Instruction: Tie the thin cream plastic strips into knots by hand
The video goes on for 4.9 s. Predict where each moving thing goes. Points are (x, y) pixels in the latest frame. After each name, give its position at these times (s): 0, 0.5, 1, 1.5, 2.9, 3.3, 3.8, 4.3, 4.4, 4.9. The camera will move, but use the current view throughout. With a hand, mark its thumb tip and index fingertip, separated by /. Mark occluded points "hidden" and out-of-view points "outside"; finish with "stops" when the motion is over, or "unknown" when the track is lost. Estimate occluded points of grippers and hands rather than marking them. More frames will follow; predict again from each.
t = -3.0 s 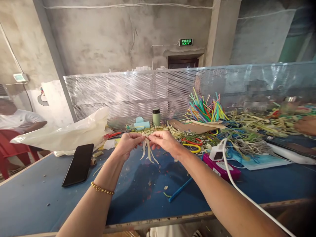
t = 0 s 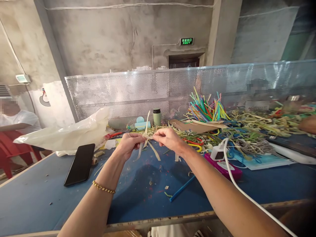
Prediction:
knotted cream plastic strips: (147, 139) (148, 139) (152, 143) (150, 141) (149, 142) (149, 142) (150, 143) (150, 144) (151, 145) (158, 153)
left hand: (148, 139)/(144, 142) (149, 139)/(145, 144) (154, 146)/(152, 150) (151, 140)/(148, 142) (149, 141)/(147, 142) (149, 141)/(147, 143) (151, 142)/(148, 144) (152, 148)/(148, 152) (153, 148)/(148, 152) (158, 157)/(154, 161)
right hand: (152, 137)/(154, 141) (157, 130)/(156, 133) (150, 134)/(152, 138) (153, 136)/(153, 138) (152, 137)/(152, 140) (151, 137)/(152, 140) (149, 137)/(151, 140) (151, 143)/(149, 144) (152, 143)/(150, 144) (151, 131)/(152, 132)

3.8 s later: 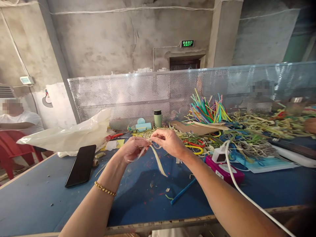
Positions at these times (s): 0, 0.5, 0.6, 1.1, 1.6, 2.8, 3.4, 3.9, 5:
knotted cream plastic strips: (151, 144) (151, 146) (152, 147) (158, 155) (155, 143) (149, 137) (150, 141) (148, 140) (154, 139)
left hand: (152, 143)/(149, 145) (153, 149)/(149, 153) (154, 150)/(149, 154) (159, 159)/(155, 163) (156, 143)/(154, 146) (151, 137)/(150, 139) (152, 136)/(151, 139) (147, 133)/(147, 135) (156, 140)/(155, 144)
right hand: (150, 139)/(152, 141) (152, 145)/(150, 145) (153, 144)/(151, 146) (152, 132)/(153, 134) (165, 121)/(163, 125) (157, 130)/(159, 138) (149, 142)/(153, 149) (150, 146)/(153, 151) (153, 131)/(154, 139)

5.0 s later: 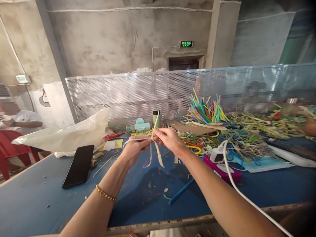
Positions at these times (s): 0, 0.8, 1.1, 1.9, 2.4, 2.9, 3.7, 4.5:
knotted cream plastic strips: (153, 139) (150, 140) (150, 144) (153, 145) (154, 146) (151, 142) stops
left hand: (154, 140)/(153, 144) (153, 139)/(151, 143) (157, 146)/(150, 150) (157, 146)/(152, 150) (157, 147)/(154, 150) (153, 139)/(150, 145) (154, 143)/(152, 146) (153, 138)/(152, 139)
right hand: (152, 131)/(153, 139) (151, 136)/(150, 137) (149, 141)/(148, 142) (148, 139)/(149, 140) (149, 137)/(150, 140) (151, 140)/(152, 142) (153, 137)/(154, 140) (153, 137)/(155, 143)

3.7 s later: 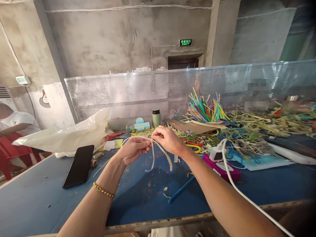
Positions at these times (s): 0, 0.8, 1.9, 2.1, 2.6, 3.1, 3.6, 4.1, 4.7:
left hand: (153, 143)/(152, 145) (152, 137)/(151, 138) (153, 137)/(151, 137) (152, 137)/(150, 141) (152, 136)/(151, 138) (152, 137)/(150, 137) (152, 136)/(150, 138) (155, 139)/(154, 141) (154, 138)/(152, 138)
right hand: (152, 137)/(153, 140) (152, 137)/(154, 142) (152, 135)/(151, 136) (153, 135)/(153, 137) (152, 134)/(152, 136) (152, 135)/(152, 137) (151, 134)/(154, 141) (151, 133)/(153, 135) (156, 128)/(156, 134)

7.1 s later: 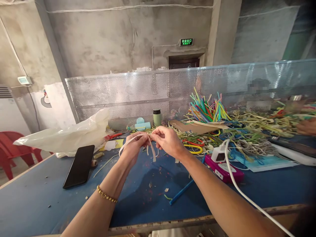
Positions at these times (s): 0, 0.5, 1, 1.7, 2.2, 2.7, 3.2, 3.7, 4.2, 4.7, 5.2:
knotted cream plastic strips: (149, 137) (149, 137) (151, 137) (152, 137) (150, 141) (146, 140) (153, 136) (156, 139) (154, 138) (157, 139) (157, 141)
left hand: (151, 136)/(150, 138) (151, 136)/(150, 138) (153, 138)/(153, 138) (152, 138)/(152, 137) (154, 140)/(152, 142) (153, 139)/(150, 141) (154, 138)/(154, 136) (157, 140)/(157, 141) (156, 139)/(155, 141) (159, 143)/(158, 143) (160, 145)/(157, 145)
right hand: (151, 135)/(152, 138) (152, 134)/(153, 137) (152, 134)/(153, 137) (155, 132)/(154, 135) (147, 140)/(148, 140) (149, 135)/(148, 139) (152, 130)/(155, 140) (159, 127)/(161, 131) (156, 129)/(158, 134) (154, 130)/(157, 134) (150, 137)/(159, 142)

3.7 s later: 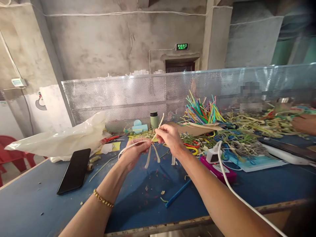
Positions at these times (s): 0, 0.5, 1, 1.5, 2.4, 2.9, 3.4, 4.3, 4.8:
knotted cream plastic strips: (152, 142) (150, 141) (153, 142) (153, 144) (147, 141) (146, 140) (152, 140) (148, 147) (152, 148)
left hand: (153, 143)/(153, 143) (151, 142)/(151, 144) (155, 145)/(154, 145) (155, 148)/(153, 148) (147, 138)/(146, 140) (147, 137)/(146, 139) (151, 140)/(152, 139) (149, 147)/(150, 149) (153, 149)/(153, 150)
right hand: (155, 130)/(157, 133) (152, 132)/(154, 136) (150, 133)/(153, 136) (146, 139)/(155, 145) (148, 141)/(150, 146) (147, 140)/(151, 147) (153, 134)/(147, 132) (158, 145)/(155, 148) (162, 135)/(164, 137)

